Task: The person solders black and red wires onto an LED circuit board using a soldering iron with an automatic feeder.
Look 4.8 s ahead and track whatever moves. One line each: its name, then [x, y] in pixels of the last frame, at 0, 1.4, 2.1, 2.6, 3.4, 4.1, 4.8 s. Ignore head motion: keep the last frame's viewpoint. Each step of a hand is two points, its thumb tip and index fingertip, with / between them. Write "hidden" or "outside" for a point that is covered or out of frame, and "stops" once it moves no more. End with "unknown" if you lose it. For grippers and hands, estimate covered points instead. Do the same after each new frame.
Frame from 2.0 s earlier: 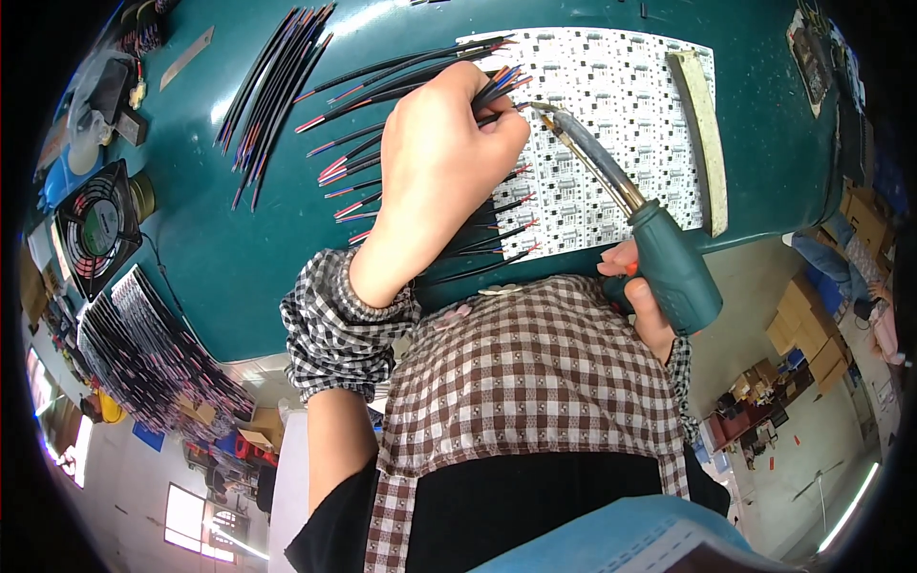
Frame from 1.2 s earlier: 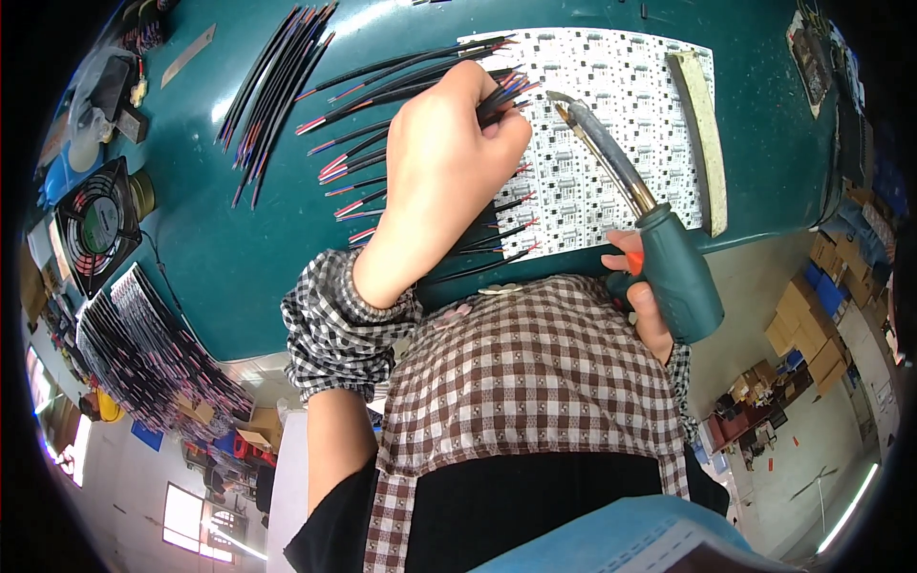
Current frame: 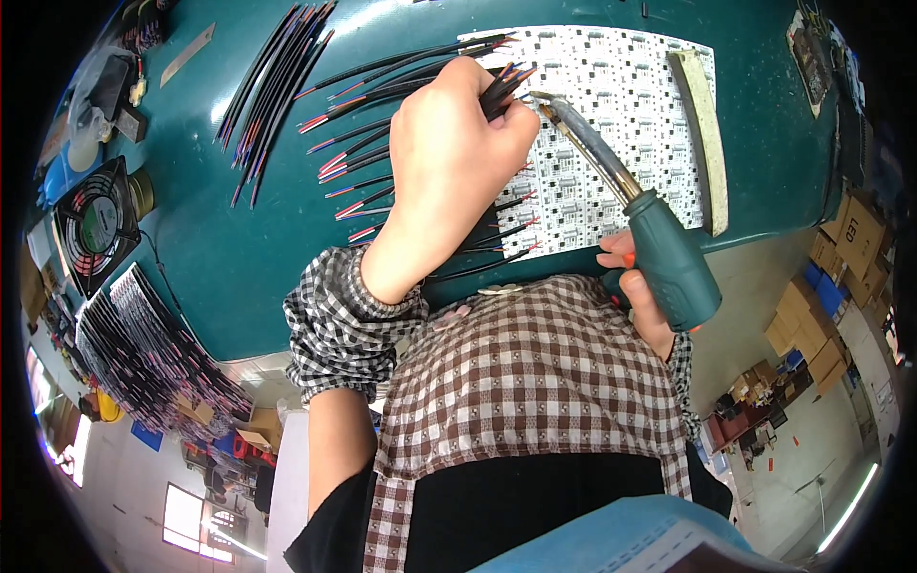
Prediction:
green soldering gun with solder feeder: [655, 232] hidden [726, 220] [674, 240] [672, 261] [648, 277] [647, 268]
small bunch of black wires with red and blue tips: [496, 93] [329, 76] [458, 88] [393, 172] [470, 143] [490, 119] [497, 118]
left hand: [510, 106]/[488, 100] [358, 70]/[386, 66] [500, 116]/[496, 105] [445, 159]/[432, 161] [491, 163]/[474, 162] [502, 144]/[482, 143] [507, 138]/[486, 144]

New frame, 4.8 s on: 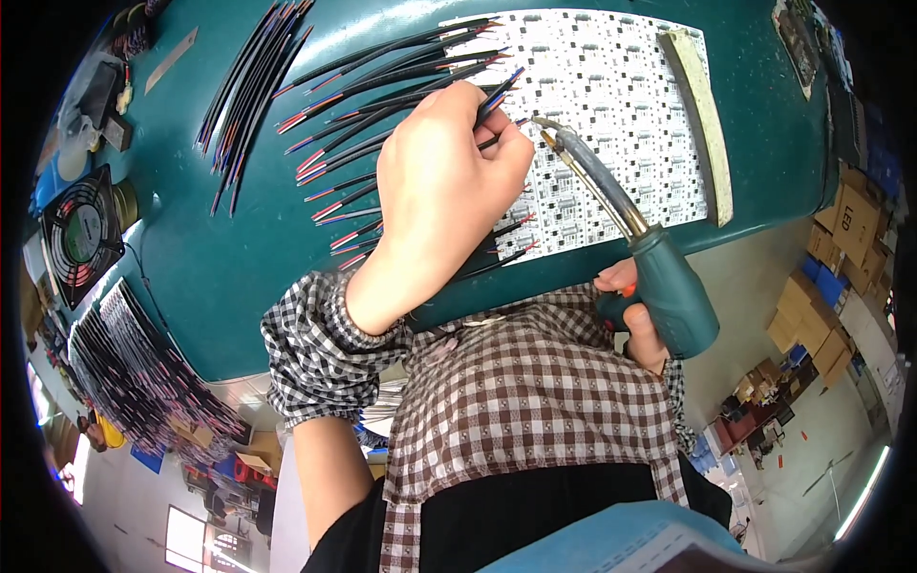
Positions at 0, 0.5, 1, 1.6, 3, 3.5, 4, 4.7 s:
green soldering gun with solder feeder: [659, 264] [656, 262] [668, 268] [668, 266] [673, 269] [684, 270] [680, 287] [660, 285]
small bunch of black wires with red and blue tips: [489, 106] [488, 105] [489, 104] [490, 110] [490, 105] [472, 146] [485, 138] [489, 129]
left hand: [501, 127]/[477, 134] [499, 127]/[476, 134] [499, 127]/[476, 135] [500, 125]/[480, 127] [503, 122]/[480, 123] [497, 151]/[482, 128] [501, 154]/[484, 148] [505, 154]/[485, 148]
right hand: [631, 312]/[617, 272] [611, 312]/[628, 251] [641, 316]/[622, 258] [618, 321]/[650, 229] [635, 319]/[631, 246] [653, 325]/[636, 256] [644, 339]/[636, 262] [619, 339]/[642, 247]

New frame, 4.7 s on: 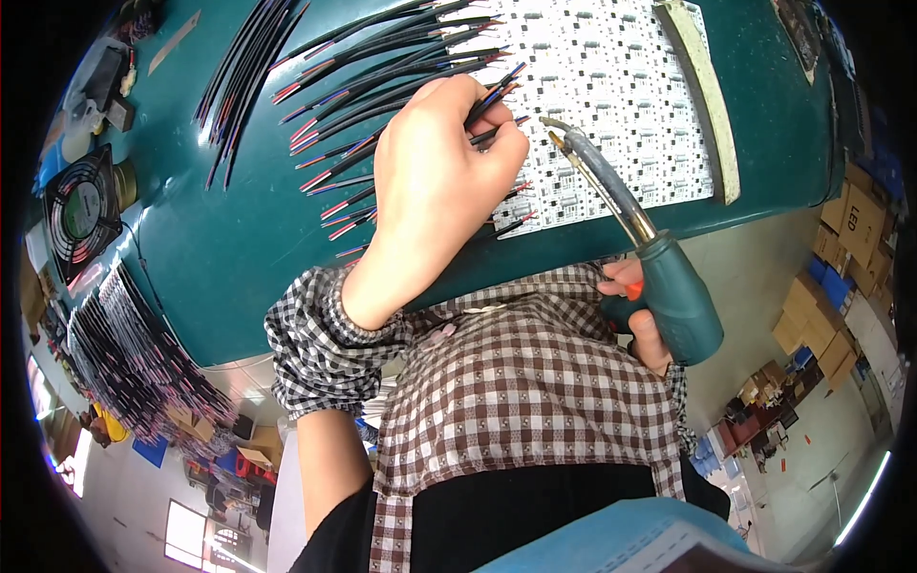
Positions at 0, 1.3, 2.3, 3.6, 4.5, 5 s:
green soldering gun with solder feeder: [666, 268] [669, 269] [663, 260] [688, 272] [673, 278] [660, 279]
small bunch of black wires with red and blue tips: [486, 103] [487, 106] [492, 104] [490, 156] [475, 129] [480, 132]
left hand: [502, 128]/[482, 123] [502, 129]/[485, 127] [506, 124]/[487, 122] [506, 157]/[496, 136] [493, 146]/[473, 143] [499, 148]/[479, 147]
right hand: [623, 324]/[647, 230] [620, 322]/[651, 231] [612, 314]/[646, 228] [651, 332]/[651, 248] [629, 331]/[635, 255] [615, 327]/[626, 267]

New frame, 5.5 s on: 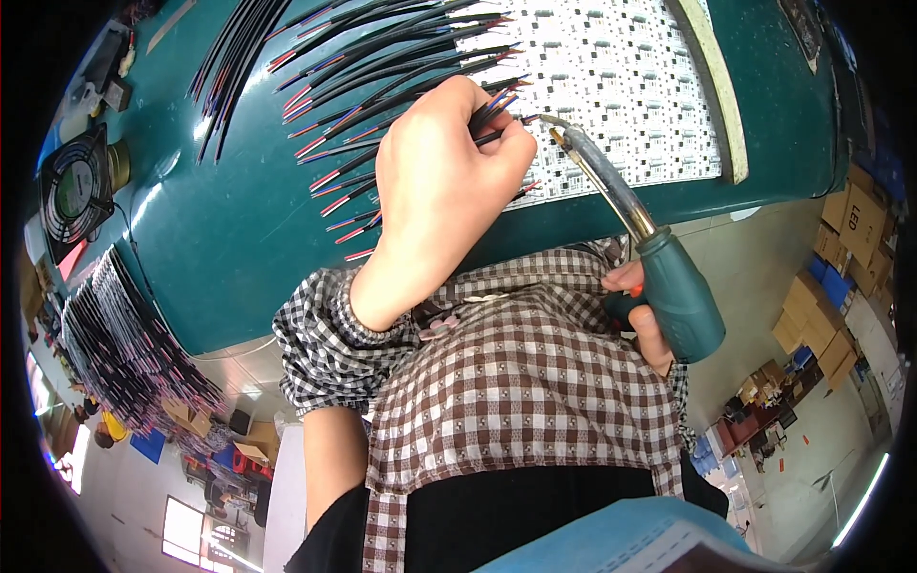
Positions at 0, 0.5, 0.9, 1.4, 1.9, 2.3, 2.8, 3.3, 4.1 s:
green soldering gun with solder feeder: [666, 265] [675, 272] [674, 271] [670, 264] [659, 268] [693, 258] [652, 228] [687, 261] [678, 284]
small bunch of black wires with red and blue tips: [486, 112] [487, 113] [497, 132] [502, 131] [498, 137] [518, 103] [457, 130] [469, 138] [481, 135]
left hand: [506, 129]/[483, 127] [504, 129]/[481, 127] [514, 136]/[493, 132] [512, 127]/[495, 126] [509, 135]/[489, 134] [526, 103]/[501, 101] [463, 142]/[459, 135] [482, 143]/[469, 113] [498, 147]/[485, 140]
right hand: [618, 315]/[644, 239] [624, 322]/[654, 236] [623, 321]/[652, 233] [618, 315]/[653, 230] [605, 317]/[637, 242] [638, 310]/[671, 222] [615, 257]/[625, 205] [658, 308]/[645, 232] [648, 334]/[631, 265]

